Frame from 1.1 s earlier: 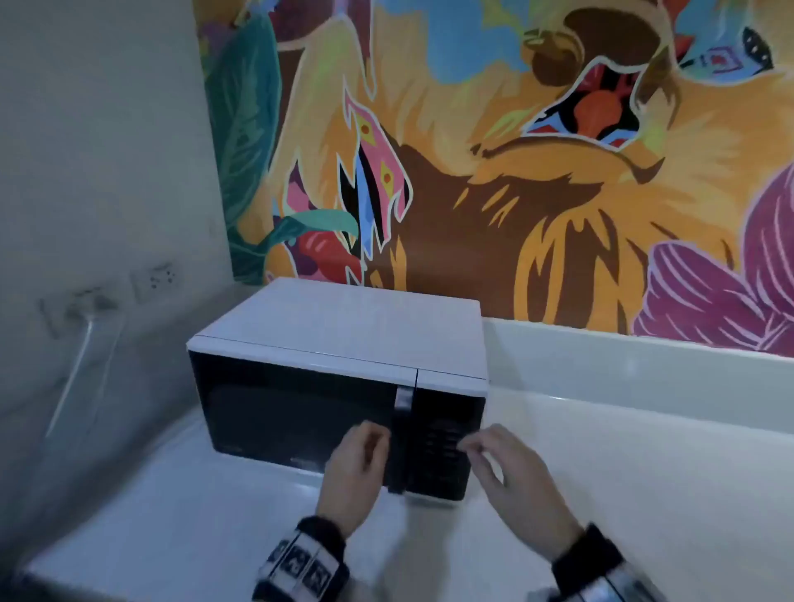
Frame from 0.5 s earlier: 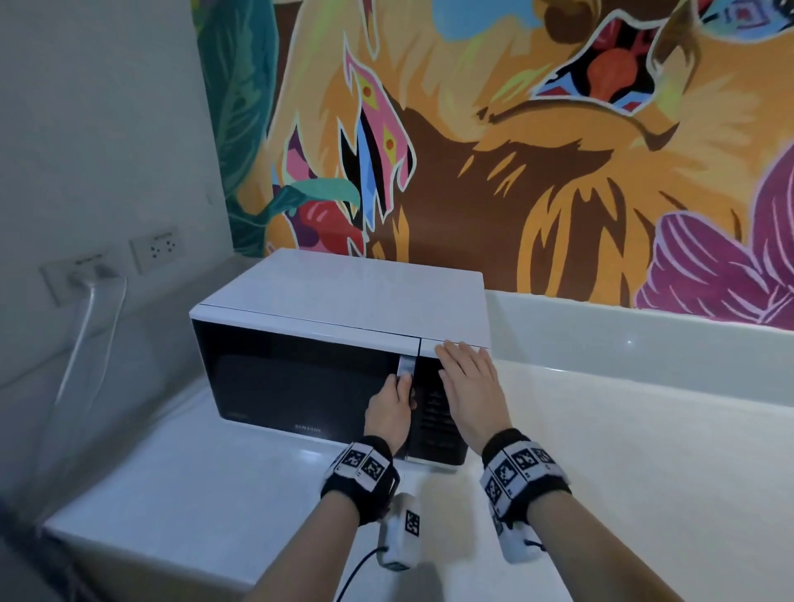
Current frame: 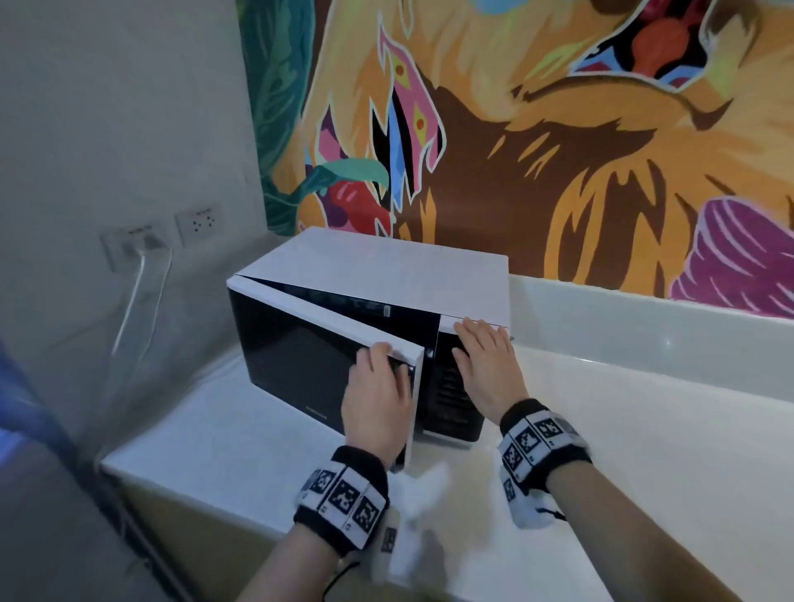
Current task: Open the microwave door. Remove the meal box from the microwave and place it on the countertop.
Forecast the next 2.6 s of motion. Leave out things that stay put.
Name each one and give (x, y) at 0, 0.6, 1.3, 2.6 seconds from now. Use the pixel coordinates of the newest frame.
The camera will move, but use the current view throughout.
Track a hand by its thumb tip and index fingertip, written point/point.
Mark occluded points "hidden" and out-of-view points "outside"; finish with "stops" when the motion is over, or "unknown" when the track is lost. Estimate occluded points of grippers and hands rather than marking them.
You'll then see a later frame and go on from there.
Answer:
black microwave door with white trim: (318, 369) (233, 382) (140, 412) (140, 412)
lidded plastic meal box: hidden (356, 345) (346, 329) (502, 461)
left hand: (402, 365)/(396, 359) (310, 433)/(257, 403) (304, 379)/(293, 352) (477, 484)/(435, 433)
right hand: (457, 347)/(456, 328) (389, 436)/(378, 421) (372, 354)/(380, 337) (527, 492)/(550, 477)

